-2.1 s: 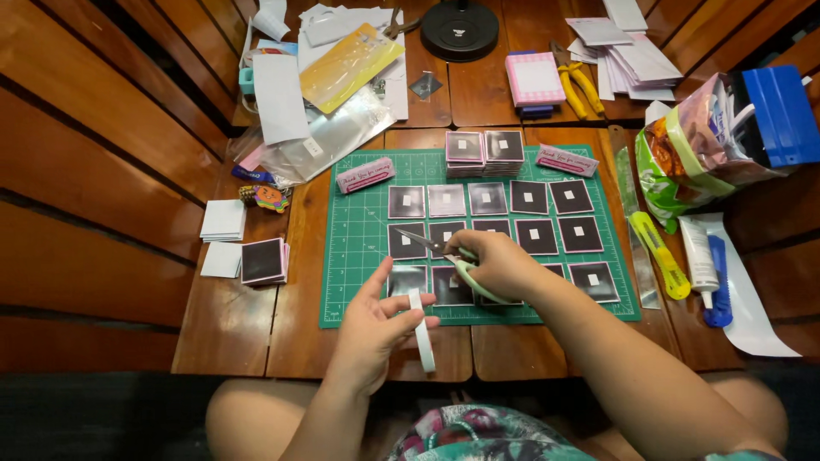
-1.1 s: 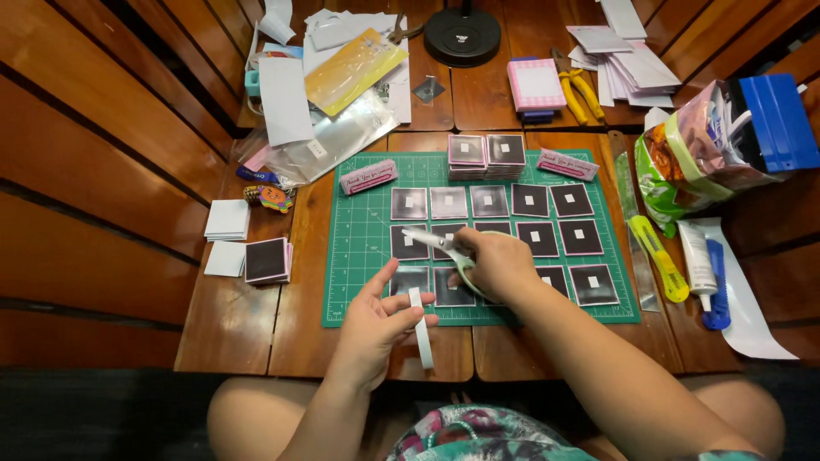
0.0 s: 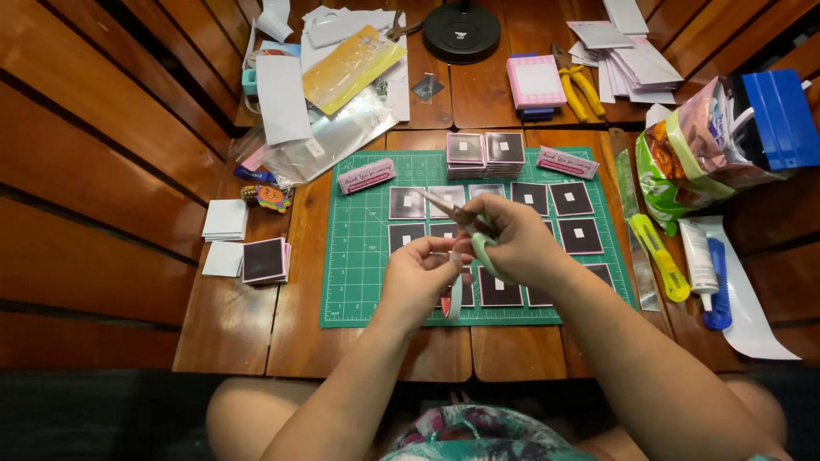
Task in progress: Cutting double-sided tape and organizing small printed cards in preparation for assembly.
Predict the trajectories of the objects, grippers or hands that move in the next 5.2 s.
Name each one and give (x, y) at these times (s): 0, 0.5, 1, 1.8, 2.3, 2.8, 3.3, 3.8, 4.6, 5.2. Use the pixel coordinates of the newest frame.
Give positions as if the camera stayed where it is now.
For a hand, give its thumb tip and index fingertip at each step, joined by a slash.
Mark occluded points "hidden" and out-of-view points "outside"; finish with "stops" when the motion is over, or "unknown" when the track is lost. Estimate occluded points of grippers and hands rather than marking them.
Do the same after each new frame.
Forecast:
scissors with pale green handles: (474, 228) (499, 186) (544, 231) (550, 228) (566, 225) (462, 223) (408, 235) (376, 266) (366, 263) (448, 281)
roll of double-sided tape: (452, 287) (457, 262) (455, 265) (456, 269) (450, 274) (447, 282) (424, 286) (337, 299) (334, 305) (319, 253)
left hand: (467, 263)/(467, 240) (461, 248)/(461, 222) (461, 254)/(465, 224) (460, 257)/(465, 227) (453, 264)/(451, 225) (455, 269)/(446, 231) (429, 276)/(422, 233) (332, 284)/(298, 239) (332, 292)/(298, 247) (340, 262)/(342, 210)
right hand: (459, 251)/(455, 225) (473, 211)/(474, 177) (533, 280)/(522, 224) (529, 286)/(511, 236) (542, 281)/(520, 224) (469, 229)/(447, 209) (450, 238)/(429, 216) (401, 283)/(401, 257) (411, 280)/(409, 248) (478, 261)/(489, 223)

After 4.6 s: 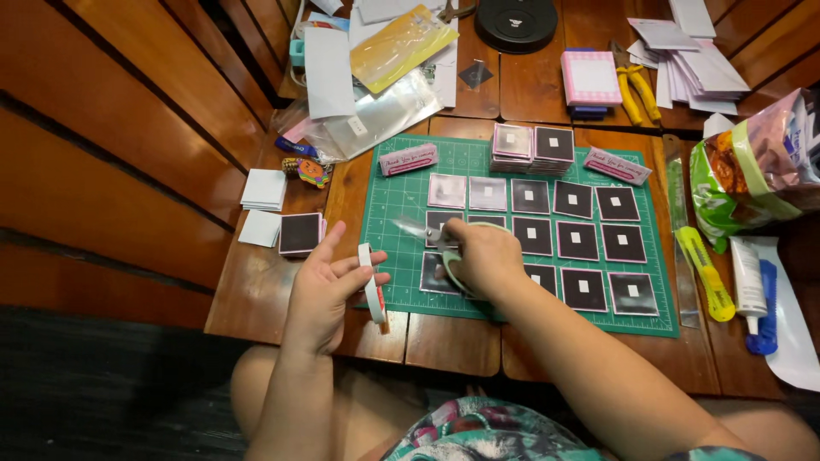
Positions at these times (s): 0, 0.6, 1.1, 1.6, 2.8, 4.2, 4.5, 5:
scissors with pale green handles: (446, 246) (603, 281) outside (817, 310) outside stops
roll of double-sided tape: (373, 287) (361, 233) (358, 235) (364, 231) stops
pink card with black back: (633, 293) (633, 293) (633, 293) (633, 293) (638, 293) (563, 281) (538, 284) (556, 286)
left hand: (372, 273)/(340, 225) (379, 244)/(387, 192) (373, 247)/(378, 210) (454, 289)/(431, 248) (435, 304)/(440, 256) (489, 311)/(476, 265) (485, 310)/(476, 267) (474, 302)/(462, 253)
right hand: (447, 270)/(449, 238) (524, 258)/(537, 220) (739, 342)/(760, 320) (697, 333)/(717, 308) (640, 320)/(629, 275) (562, 304)/(545, 267) (542, 303)/(522, 277) (565, 309)/(536, 273)

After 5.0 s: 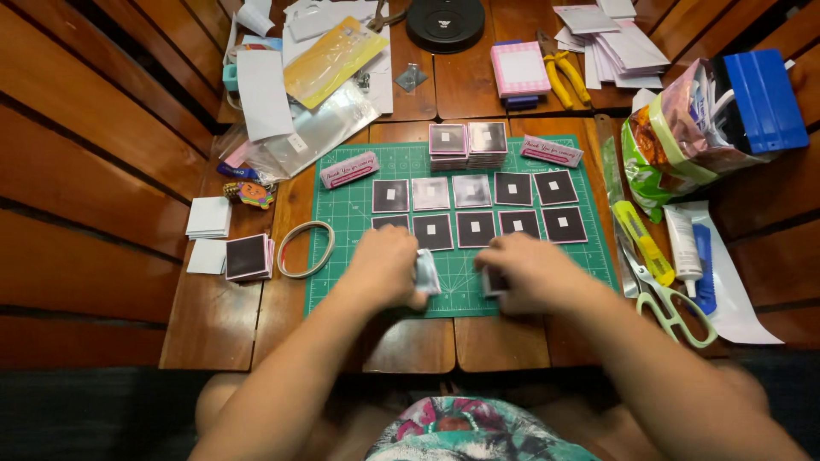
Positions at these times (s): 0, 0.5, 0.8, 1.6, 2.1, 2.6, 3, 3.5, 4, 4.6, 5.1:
pink card with black back: hidden (396, 232) (393, 231) (394, 254) (445, 254) (445, 257) (452, 259) (441, 266) (462, 182) (443, 138) (443, 143)
pink card with black back: (495, 279) (557, 219) (564, 224) (569, 254) hidden hidden hidden hidden hidden hidden hidden
left hand: (422, 305)/(406, 258) (394, 263)/(380, 221) (403, 250)/(386, 218) (395, 265)/(393, 231) (425, 255)/(427, 226) (444, 288)/(429, 229) (432, 288)/(441, 236) (450, 276)/(404, 219) (440, 221)/(384, 183) (417, 217)/(386, 177) (415, 216)/(388, 179)
right hand: (511, 300)/(479, 268) (567, 245)/(542, 203) (570, 252)/(548, 206) (579, 264)/(560, 237) (456, 277)/(466, 233) (450, 285)/(458, 224) (452, 282)/(448, 239) (455, 317)/(428, 236) (461, 199)/(435, 171) (452, 167)/(419, 134) (435, 165)/(428, 150)

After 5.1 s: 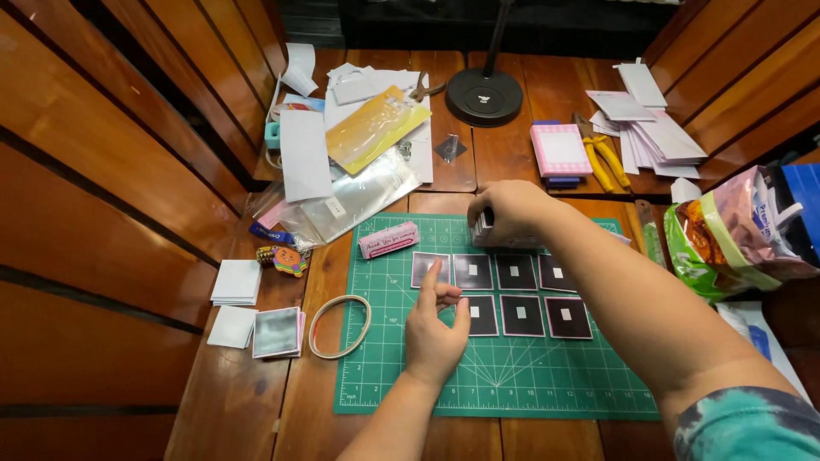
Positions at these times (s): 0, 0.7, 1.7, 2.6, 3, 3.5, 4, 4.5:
pink card with black back: (487, 220) (501, 210) stops
pink card with black back: (478, 315) (478, 315) (478, 315) (478, 315) (478, 315) (481, 315) (492, 307) (494, 307)
pink card with black back: (429, 270) (429, 270) (429, 270) (438, 267) (434, 266) (457, 288) (479, 310) (482, 310)
pink card with black back: hidden hidden (596, 275) (562, 267) (586, 267) (571, 310) (561, 319) (539, 327)
left hand: (463, 302)/(439, 262) (462, 304)/(447, 268) (455, 304)/(452, 294) (456, 275)/(415, 253) (448, 265)/(419, 251) (497, 329)/(456, 308) (505, 332)/(459, 302) (502, 339)/(459, 301)
right hand: (481, 244)/(472, 227) (492, 236)/(477, 171) (603, 298)/(584, 251) (555, 297)/(560, 252) (572, 293)/(572, 251) (564, 348)/(568, 295) (553, 361)/(549, 298) (534, 369)/(535, 306)

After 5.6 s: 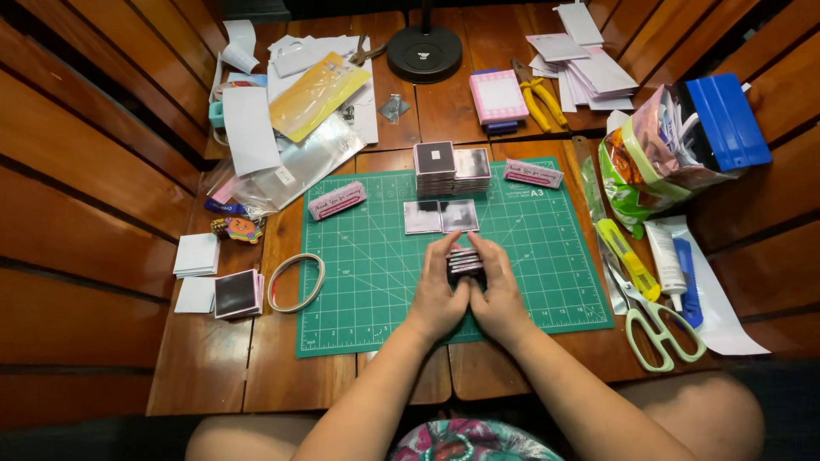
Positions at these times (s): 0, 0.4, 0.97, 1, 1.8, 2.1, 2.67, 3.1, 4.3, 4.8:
pink card with black back: (422, 216) (422, 216) (422, 216) (422, 216) (422, 216) (422, 216) (422, 216) (422, 216) (427, 219) (433, 238)
pink card with black back: (459, 215) (459, 215) (459, 215) (459, 215) (459, 215) (459, 215) (459, 215) (459, 215) (492, 227) (489, 234)
pink card with black back: (464, 261) (462, 256) (461, 254) (460, 256) (488, 151) (472, 154) stops
left hand: (463, 283)/(459, 231) (461, 278)/(456, 231) (468, 274)/(452, 242) (471, 273)/(451, 245) (421, 247)/(411, 231) (423, 248)/(415, 233) (421, 247)/(412, 233) (417, 248)/(409, 235) (415, 230)/(420, 207) (432, 247)/(426, 236)
right hand: (468, 281)/(468, 236) (472, 280)/(465, 239) (463, 283)/(474, 229) (464, 283)/(475, 226) (494, 182)/(483, 143) (479, 187)/(471, 154) (474, 184)/(464, 155) (471, 185)/(461, 121) (505, 228)/(499, 190) (491, 235)/(498, 207)

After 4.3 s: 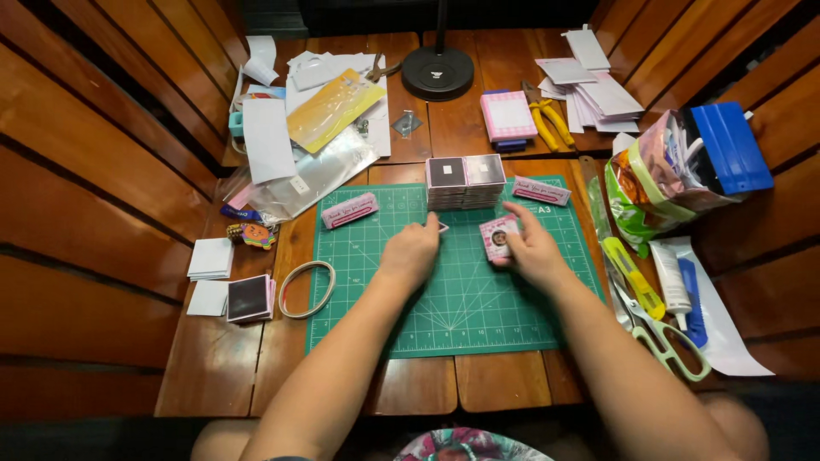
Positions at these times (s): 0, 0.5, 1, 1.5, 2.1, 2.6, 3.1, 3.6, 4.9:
pink card with black back: (437, 228) (442, 247) (443, 254) (439, 258) (441, 246) (442, 247) (441, 245) (447, 241) (418, 276)
pink card with black back: (500, 238) (497, 244) (495, 250) (491, 259) (479, 262) (478, 263) (472, 265) (472, 262) (534, 273)
left hand: (424, 238)/(430, 216) (441, 255)/(435, 244) (450, 262)/(434, 254) (445, 263)/(429, 256) (470, 267)/(455, 238) (462, 250)/(455, 243) (461, 247)/(452, 247) (474, 260)/(453, 240) (412, 267)/(398, 265)
right hand: (513, 239)/(508, 202) (499, 245)/(507, 218) (483, 256)/(503, 226) (505, 240)/(500, 234) (489, 272)/(488, 227) (488, 275)/(489, 235) (484, 278)/(484, 240) (485, 275)/(485, 237) (542, 276)/(562, 269)

